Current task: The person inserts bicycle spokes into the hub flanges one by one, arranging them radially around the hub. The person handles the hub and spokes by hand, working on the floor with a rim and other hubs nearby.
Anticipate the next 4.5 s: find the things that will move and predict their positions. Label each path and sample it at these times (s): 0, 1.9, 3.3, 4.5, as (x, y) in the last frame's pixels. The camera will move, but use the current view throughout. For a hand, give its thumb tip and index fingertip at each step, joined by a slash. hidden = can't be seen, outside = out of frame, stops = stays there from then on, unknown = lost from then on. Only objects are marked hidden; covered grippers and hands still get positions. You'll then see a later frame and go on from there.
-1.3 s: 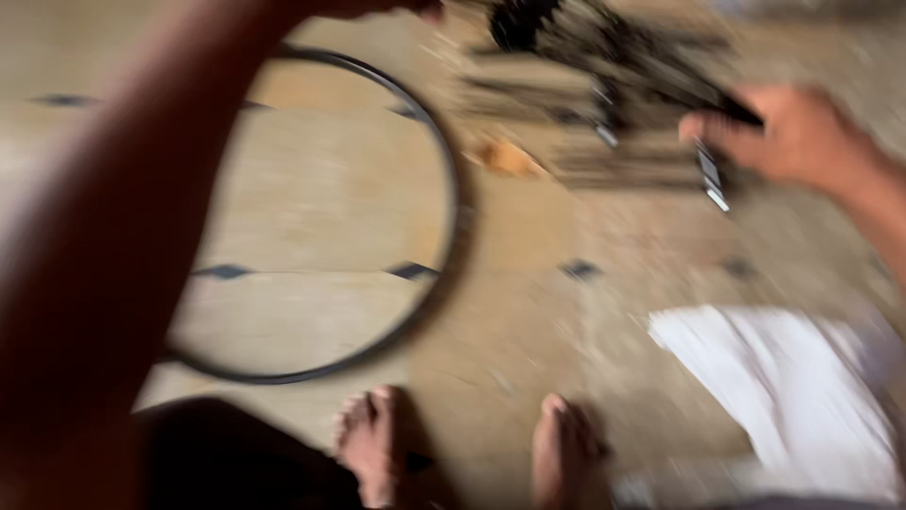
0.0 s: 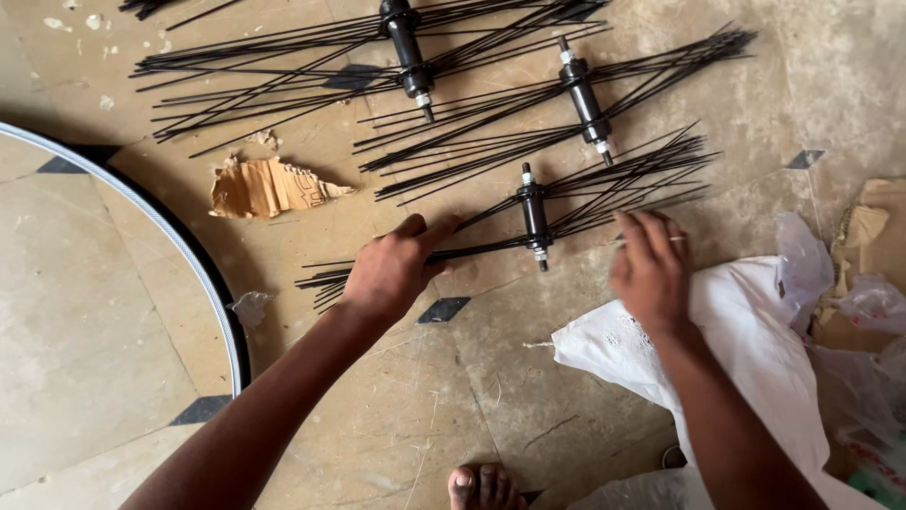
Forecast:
thick black bicycle hub with spokes: (406, 50) (406, 50) (419, 58) outside
left hand: (448, 271)/(456, 217) (627, 53)/outside (316, 92)/(315, 76) outside
right hand: (636, 240)/(633, 219) (450, 325)/(447, 301) (431, 368)/(432, 344) (491, 303)/(491, 277)

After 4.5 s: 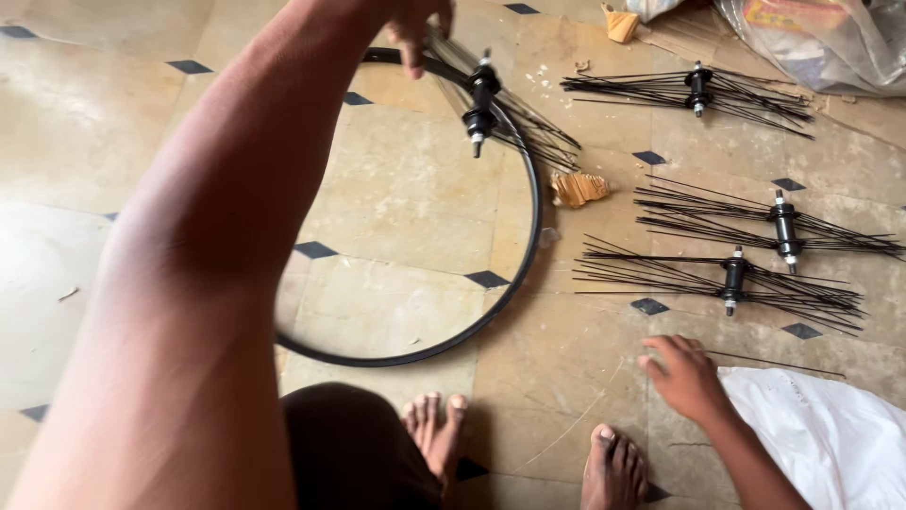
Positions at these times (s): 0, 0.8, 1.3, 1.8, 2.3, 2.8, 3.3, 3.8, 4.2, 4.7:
thick black bicycle hub with spokes: (481, 103) (460, 123) (515, 108) (622, 141) (606, 120) stops
left hand: (407, 94)/(441, 46) (405, 108)/(415, 80) (412, 112)/(431, 70) (527, 113)/(524, 102) (366, 102)/(382, 78) (228, 195)/(202, 189) (210, 225)/(193, 202) (189, 230)/(185, 210) (190, 208)/(192, 202) (217, 270)/(206, 276)
right hand: (635, 353)/(641, 334) (485, 200)/(530, 97) (553, 149)/(565, 143) (674, 197)/(692, 177) (667, 189)/(687, 143) (575, 174)/(583, 163) (572, 218)/(584, 222) (580, 230)/(594, 229) (585, 229)/(596, 229) (556, 188)/(574, 195)

